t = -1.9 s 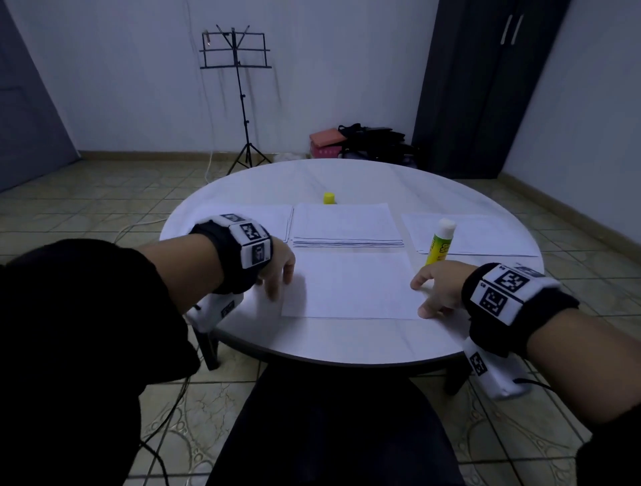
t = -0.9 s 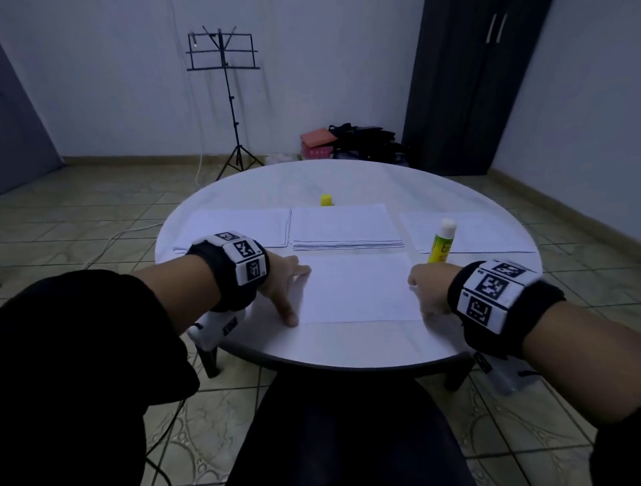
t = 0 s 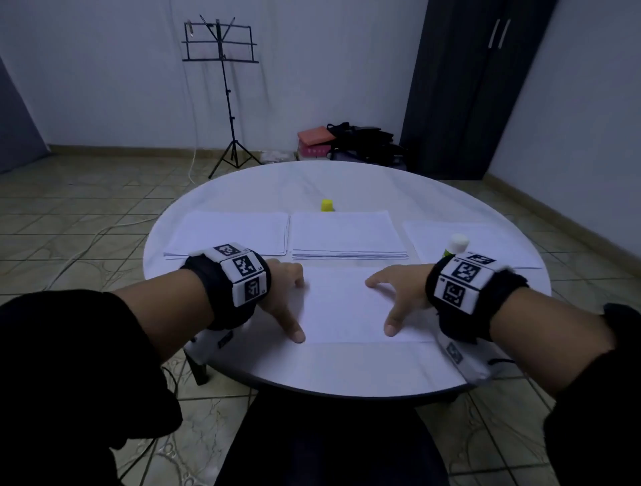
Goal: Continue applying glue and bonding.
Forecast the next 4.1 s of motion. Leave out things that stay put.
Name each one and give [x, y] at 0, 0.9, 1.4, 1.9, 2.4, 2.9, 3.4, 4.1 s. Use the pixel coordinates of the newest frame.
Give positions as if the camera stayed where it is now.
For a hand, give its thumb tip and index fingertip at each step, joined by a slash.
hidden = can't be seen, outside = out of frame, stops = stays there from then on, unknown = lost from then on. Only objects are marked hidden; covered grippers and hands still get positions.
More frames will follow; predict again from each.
white bonded paper sheet: [359, 304] [359, 304] [359, 304] [353, 300] [329, 255] [345, 222] [340, 233] [341, 227]
left hand: [299, 340]/[298, 282] [297, 338]/[299, 272] [300, 339]/[308, 253] [299, 315]/[312, 274] [273, 264]/[285, 227] [306, 233]/[302, 212] [306, 249]/[303, 227] [197, 249]/[196, 200]
right hand: [386, 330]/[367, 279] [440, 341]/[402, 295] [412, 318]/[396, 299] [424, 346]/[391, 309] [369, 292]/[373, 285] [388, 236]/[390, 238] [381, 243]/[385, 243] [260, 244]/[262, 243]

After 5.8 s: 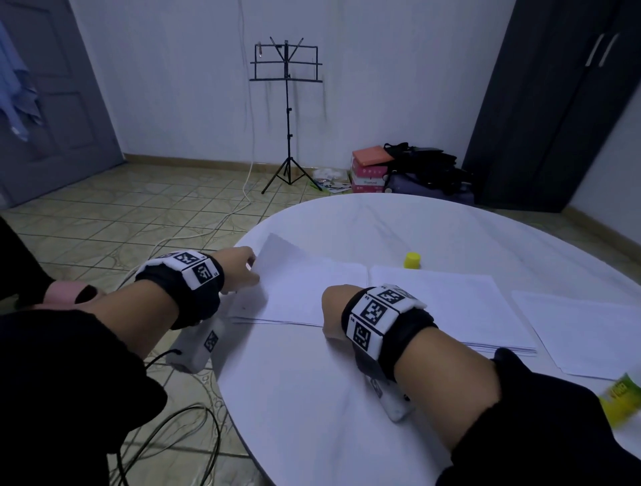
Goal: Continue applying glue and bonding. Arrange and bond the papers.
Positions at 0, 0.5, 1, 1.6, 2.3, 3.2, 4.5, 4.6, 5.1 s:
white paper sheet: [295, 286] [293, 283] [294, 283] [303, 281] [305, 277] [319, 284] [386, 330] [385, 327] [402, 371]
left hand: [255, 279]/[248, 274] [257, 283]/[244, 287] [265, 274]/[267, 273] [268, 278]/[263, 277] [267, 284]/[261, 281] [268, 289]/[267, 286] [314, 317]/[309, 332] [310, 319]/[303, 330] [343, 356]/[335, 353]

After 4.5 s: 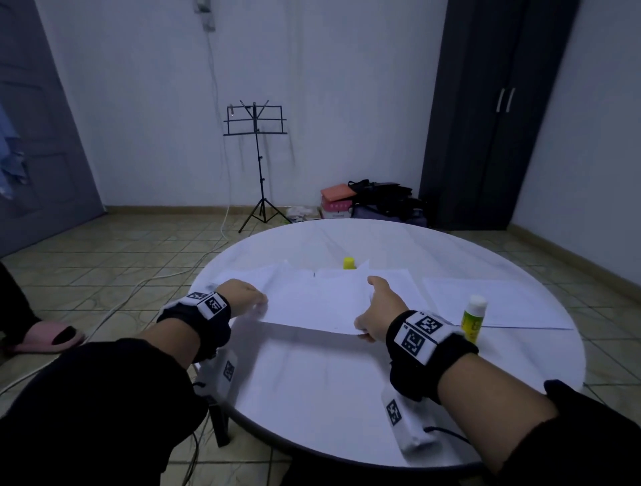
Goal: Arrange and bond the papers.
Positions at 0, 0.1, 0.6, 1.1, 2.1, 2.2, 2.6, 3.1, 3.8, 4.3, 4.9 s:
white paper sheet: [312, 301] [313, 299] [323, 326] [392, 370] [382, 362] stops
yellow glue stick: [473, 320] [473, 320] [473, 320] [473, 320] [358, 296] [348, 300] [384, 308] [396, 306] [408, 360] [443, 315] [506, 343]
left hand: [263, 300]/[259, 310] [261, 302]/[255, 310] [284, 323]/[279, 324] [343, 394]/[346, 361] [345, 385]/[355, 358] [345, 385]/[355, 357] [344, 387]/[355, 357] [338, 395]/[335, 332] [334, 403]/[350, 331] stops
right hand: [362, 320]/[368, 277] [361, 320]/[367, 278] [374, 331]/[360, 308] [460, 382]/[474, 387] [345, 302]/[359, 304] [335, 302]/[349, 303] [374, 307]/[389, 304] [383, 303]/[399, 309] [395, 365]/[413, 360] [426, 315]/[447, 319] [516, 356]/[510, 349]

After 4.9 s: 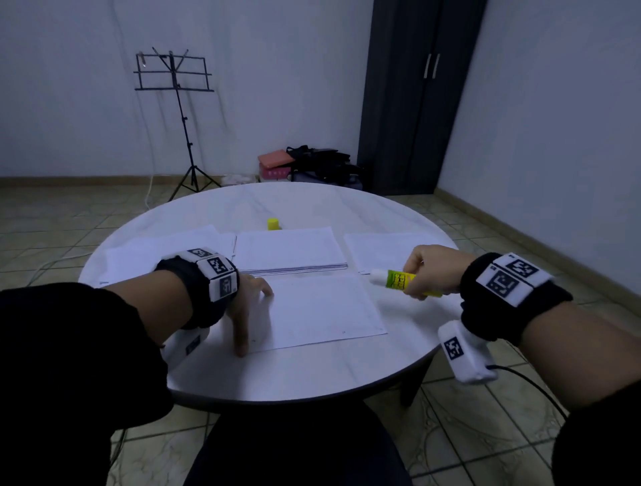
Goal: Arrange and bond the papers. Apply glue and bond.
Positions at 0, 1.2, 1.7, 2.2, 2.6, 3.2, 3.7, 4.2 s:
white paper sheet: [393, 251] [393, 251] [396, 247] [396, 243] [396, 235] [387, 217] [346, 195] [306, 293]
yellow glue stick: [401, 282] [400, 268] stops
right hand: [408, 292]/[404, 287] [419, 261]/[415, 259] unknown

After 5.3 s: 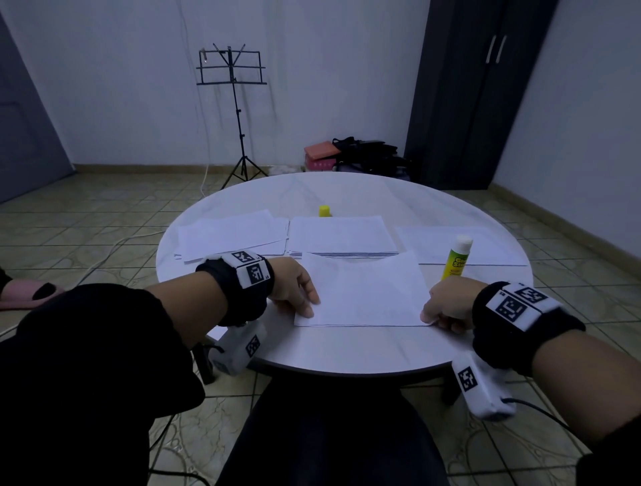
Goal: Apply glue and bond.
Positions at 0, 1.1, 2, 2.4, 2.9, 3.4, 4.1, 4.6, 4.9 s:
left hand: [312, 316]/[316, 303] [310, 317]/[314, 303] [306, 319]/[302, 303] [354, 305]/[337, 291] [350, 319]/[353, 281] [297, 321]/[310, 269] [297, 327]/[306, 277] [298, 324]/[306, 273] [318, 301]/[308, 252]
right hand: [432, 324]/[440, 321] [430, 321]/[447, 310] [424, 318]/[419, 291] [425, 319]/[420, 289] [424, 318]/[419, 288] [427, 311]/[421, 301] [344, 310]/[343, 267] [428, 325]/[409, 283] [430, 322]/[414, 290]

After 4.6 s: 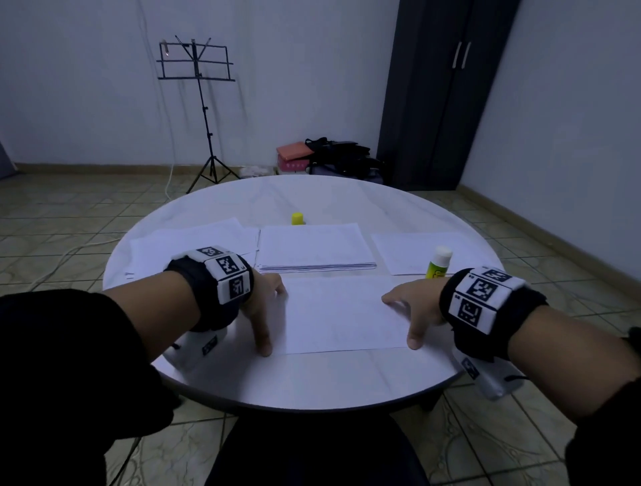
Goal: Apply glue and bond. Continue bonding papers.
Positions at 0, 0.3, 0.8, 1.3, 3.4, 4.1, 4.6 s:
white paper sheet: [338, 315] [335, 313] [334, 310] [311, 247] [329, 239] stops
white paper sheet: [183, 243] [183, 243] [183, 243] [183, 243] [183, 238] [174, 223] [278, 267]
left hand: [269, 350]/[278, 290] [291, 323]/[280, 266] [272, 316]/[289, 304] [261, 257]/[265, 242] [163, 253]/[158, 255] [141, 260]/[144, 257] [238, 277]/[230, 258]
right hand: [409, 343]/[388, 296] [411, 340]/[393, 303] [406, 342]/[389, 305] [353, 265]/[361, 261] [220, 281]/[236, 279] [209, 246]/[232, 233] [340, 292]/[335, 283]

